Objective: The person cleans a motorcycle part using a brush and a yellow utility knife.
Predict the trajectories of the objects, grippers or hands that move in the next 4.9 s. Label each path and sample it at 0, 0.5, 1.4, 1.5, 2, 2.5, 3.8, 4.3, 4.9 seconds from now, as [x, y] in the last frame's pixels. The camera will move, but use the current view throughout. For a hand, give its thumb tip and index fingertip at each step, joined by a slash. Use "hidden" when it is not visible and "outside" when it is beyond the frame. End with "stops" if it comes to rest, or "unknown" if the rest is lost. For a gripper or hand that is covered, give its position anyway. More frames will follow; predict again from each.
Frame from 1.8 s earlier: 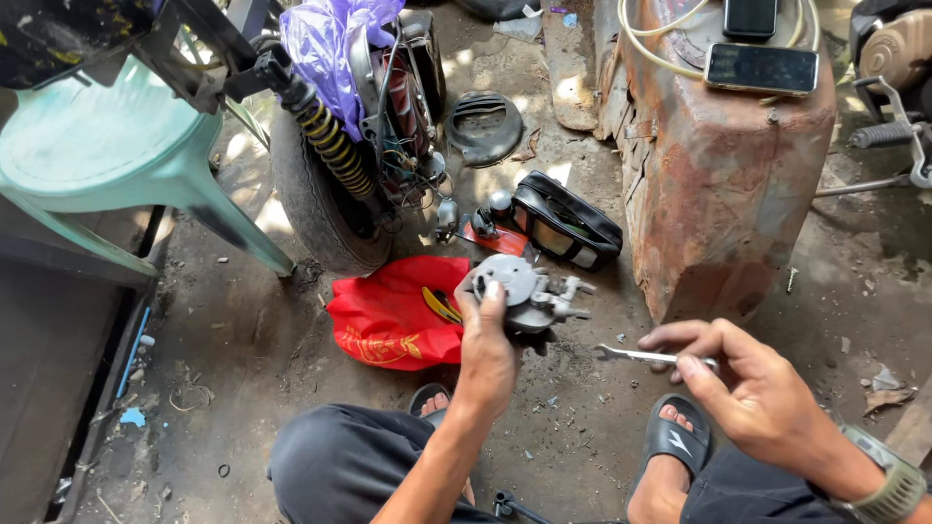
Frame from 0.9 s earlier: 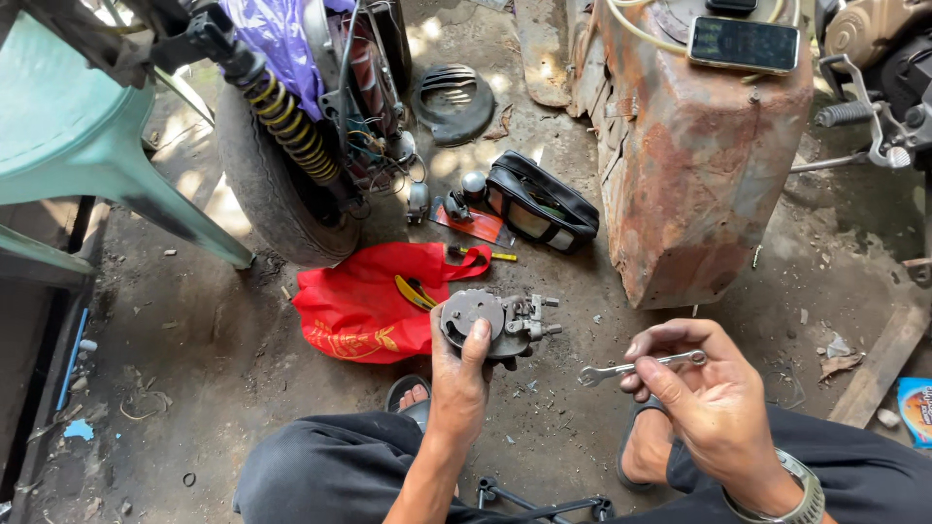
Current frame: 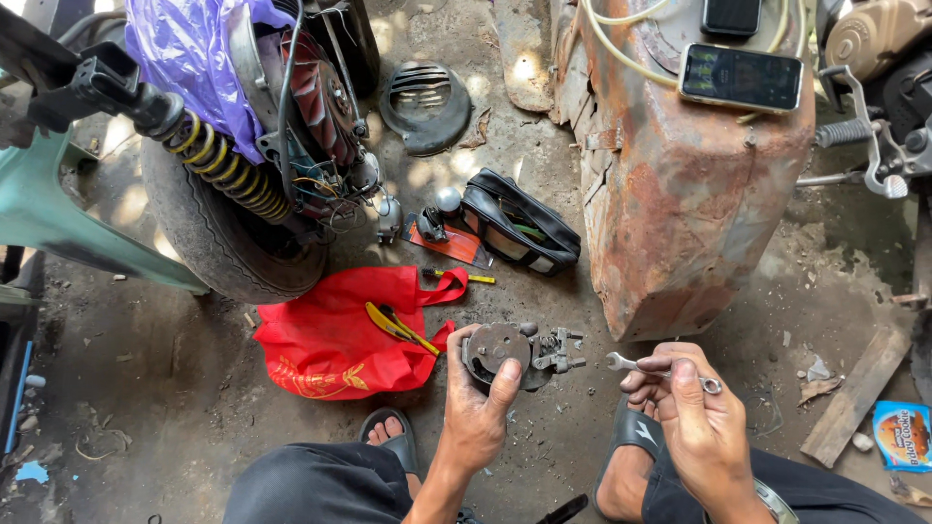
round gray metal motorcycle part: [511, 355] [530, 334] [552, 330] [547, 332] [516, 341] [514, 343] [516, 346] [518, 352] [520, 355]
small silver combination wrench: [664, 373] [669, 340] [722, 369] [715, 375] [679, 375] [677, 369] [641, 393] [628, 395] [633, 406]
left hand: [512, 365]/[486, 336] [535, 347]/[505, 316] [572, 356]/[526, 308] [571, 361]/[522, 311] [539, 364]/[493, 322] [533, 362]/[489, 323] [537, 367]/[492, 325] [539, 372]/[495, 332] [541, 375]/[498, 333]
right hand: [683, 364]/[641, 367] [691, 337]/[649, 335] [738, 373]/[706, 357] [729, 378]/[694, 363] [691, 377]/[662, 365] [689, 371]/[661, 359] [642, 399]/[623, 381] [624, 403]/[612, 387] [635, 409]/[618, 394]

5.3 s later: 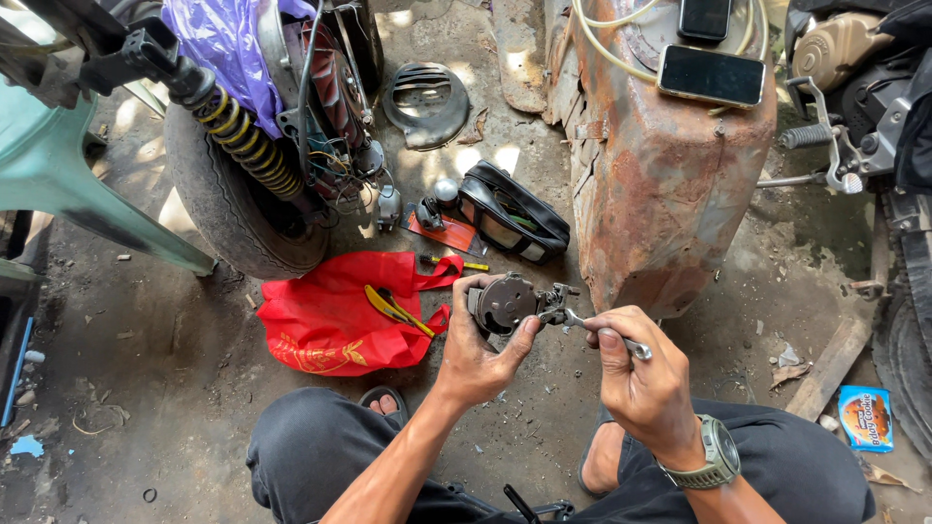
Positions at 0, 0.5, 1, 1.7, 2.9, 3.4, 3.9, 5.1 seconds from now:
round gray metal motorcycle part: [517, 304] [521, 314] [523, 321] [520, 296] [513, 294] [515, 284] [508, 315] [483, 302]
small silver combination wrench: [606, 333] [604, 345] [606, 349] hidden hidden hidden [636, 342] [570, 368]
left hand: [535, 324]/[498, 285] [542, 331]/[499, 292] [547, 332]/[503, 301] [536, 281]/[515, 276] [526, 275]/[508, 278] [517, 268]/[510, 270] [521, 301]/[503, 292] [496, 289]/[481, 285]
right hand: [607, 331]/[593, 326] [604, 341]/[593, 336] [606, 342]/[599, 341] [649, 303]/[616, 348] [639, 294]/[606, 333] [707, 410]/[643, 396] [735, 329]/[665, 355] [619, 400]/[594, 412]

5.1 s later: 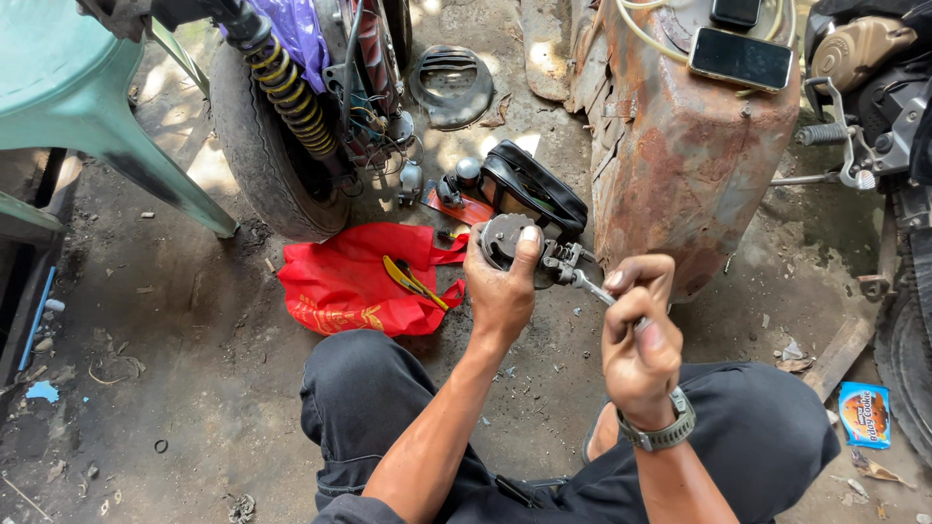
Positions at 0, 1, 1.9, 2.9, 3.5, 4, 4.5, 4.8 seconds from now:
round gray metal motorcycle part: [520, 246] [521, 253] [526, 258] [523, 256] [529, 260] [536, 264] [522, 259] [521, 258]
small silver combination wrench: [607, 300] [602, 286] [601, 297] [644, 301] [640, 294] [628, 303] [566, 340] [550, 329]
left hand: [534, 232]/[518, 232] [534, 240]/[520, 238] [540, 242]/[524, 242] [536, 241]/[518, 241] [545, 247]/[526, 242] [553, 255]/[535, 247] [535, 244]/[518, 240] [536, 240]/[519, 239]
right hand: [656, 324]/[627, 343] [570, 289]/[573, 282] [578, 296]/[581, 285] [666, 287]/[622, 267] [661, 279]/[629, 296] [636, 285]/[608, 301] [544, 363]/[538, 343] [537, 348]/[528, 344]

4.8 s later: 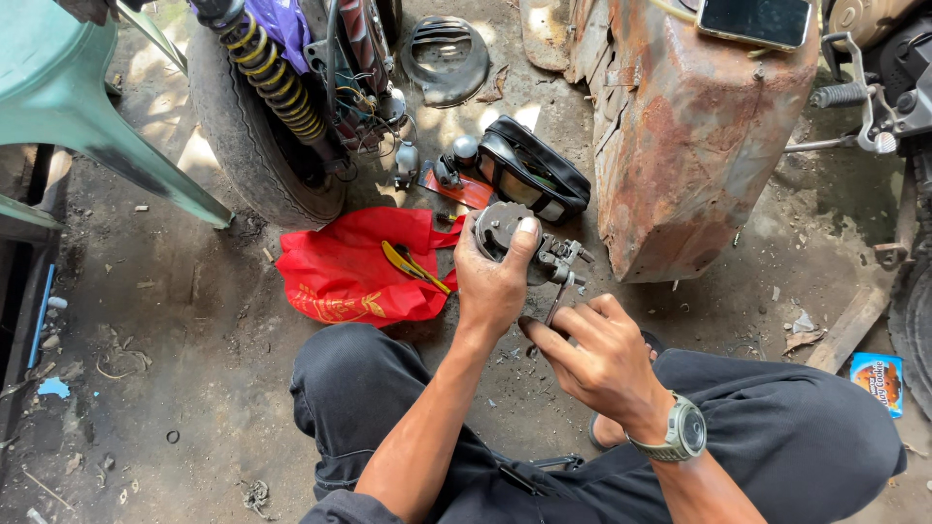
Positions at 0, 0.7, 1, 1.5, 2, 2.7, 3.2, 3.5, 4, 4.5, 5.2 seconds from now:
round gray metal motorcycle part: [518, 240] [511, 239] [507, 239] [498, 232] [456, 228] [343, 287] [343, 274] [355, 277] [422, 288] [502, 327] [509, 281]
small silver combination wrench: [550, 313] [581, 309] [567, 297] [627, 294] [596, 252] hidden hidden hidden hidden hidden hidden
yellow-handled wire brush: [422, 269] [422, 269] [422, 269] [422, 269] [422, 269] [422, 269] [419, 271] [430, 254] [509, 261] [604, 329] [633, 268]
left hand: [533, 220]/[515, 220] [520, 219]/[507, 217] [507, 218]/[501, 216] [515, 216]/[488, 210] [487, 227]/[420, 199] [313, 288]/[301, 270] [325, 275]/[313, 260] [325, 280]/[325, 250] [436, 298]/[385, 265] [497, 343]/[472, 281] [473, 250]/[504, 209]
right hand: [537, 333]/[527, 330] [560, 305]/[558, 299] [566, 312]/[573, 267] [614, 297]/[624, 279] [599, 248]/[592, 240] [404, 287]/[412, 267] [427, 278]/[425, 271] [431, 262]/[440, 259] [478, 337]/[498, 271] [536, 342]/[579, 331] [627, 285]/[613, 269]

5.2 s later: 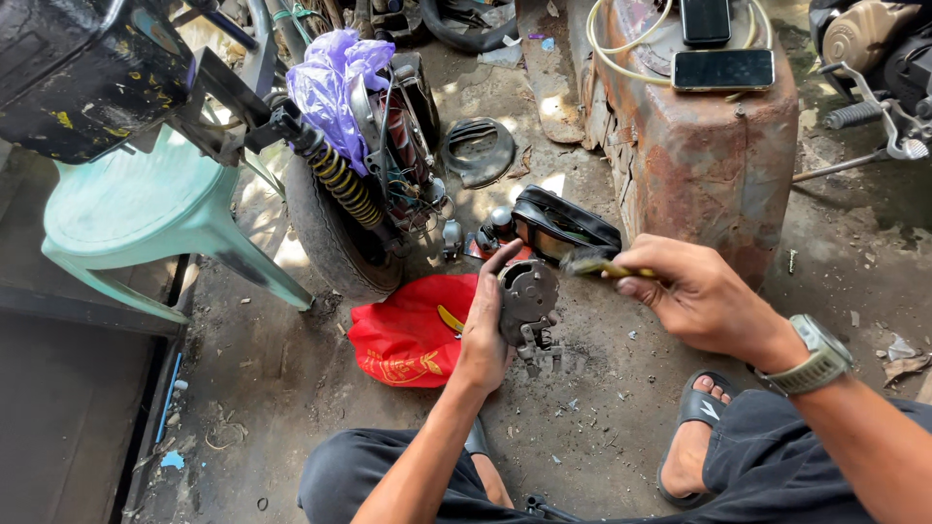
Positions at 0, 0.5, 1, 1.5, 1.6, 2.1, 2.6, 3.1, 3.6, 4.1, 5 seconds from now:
yellow-handled wire brush: [623, 271] [615, 277] [572, 295] [563, 309] [568, 295] [562, 308] [563, 295] [567, 309] [559, 310] [566, 290] [594, 271]
left hand: [492, 275]/[516, 243] [496, 280]/[531, 268] [490, 283]/[518, 278] [485, 285]/[512, 274] [486, 287]/[516, 279] [485, 287]/[513, 276] [491, 288]/[516, 271] [473, 288]/[497, 269] [475, 292]/[500, 273] [481, 292]/[507, 273] [489, 288]/[516, 274]
right hand: [623, 286]/[610, 276] [601, 287]/[615, 287] [566, 300]/[578, 305] [553, 317]/[564, 325] [565, 302]/[576, 308] [558, 313]/[569, 322] [561, 302]/[572, 308] [563, 313]/[578, 323] [554, 312]/[568, 322] [559, 291]/[573, 303] [588, 276]/[602, 284]

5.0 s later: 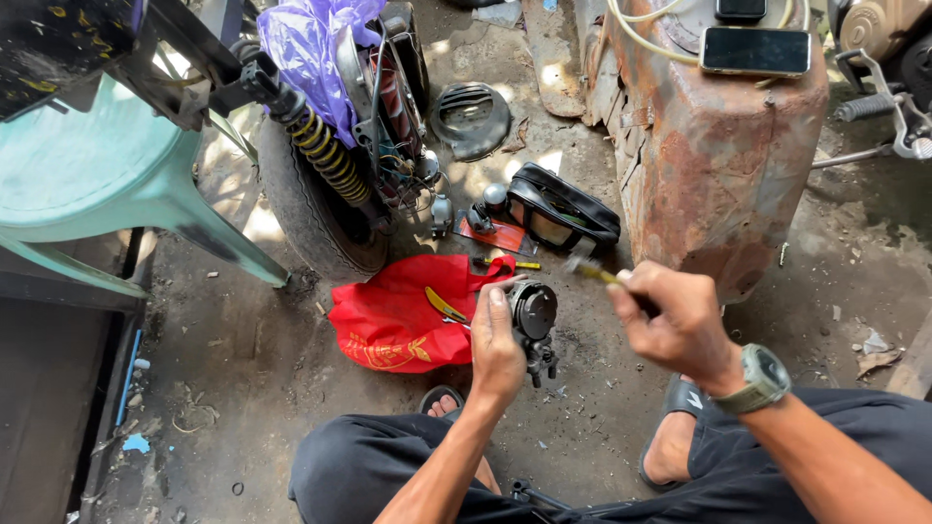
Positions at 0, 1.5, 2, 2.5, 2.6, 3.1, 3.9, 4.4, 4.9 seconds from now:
round gray metal motorcycle part: [532, 320] [526, 321] [524, 321] [521, 308] [530, 312] [515, 309] [523, 317] [526, 316] [516, 310]
yellow-handled wire brush: [617, 284] [580, 332] [579, 331] [567, 333] [562, 336] [547, 341] stops
left hand: [496, 292]/[523, 276] [485, 290]/[514, 280] [483, 289]/[518, 277] [504, 285]/[505, 263] [500, 285]/[516, 267] [480, 290]/[503, 274] [487, 295]/[509, 284] [480, 296]/[503, 286] [483, 289]/[506, 274]
right hand: [610, 287]/[624, 297] [564, 338]/[583, 350] [565, 337]/[584, 349] [572, 337]/[574, 336] [565, 340]/[572, 343] [547, 350]/[558, 363] [546, 346]/[565, 362] stops

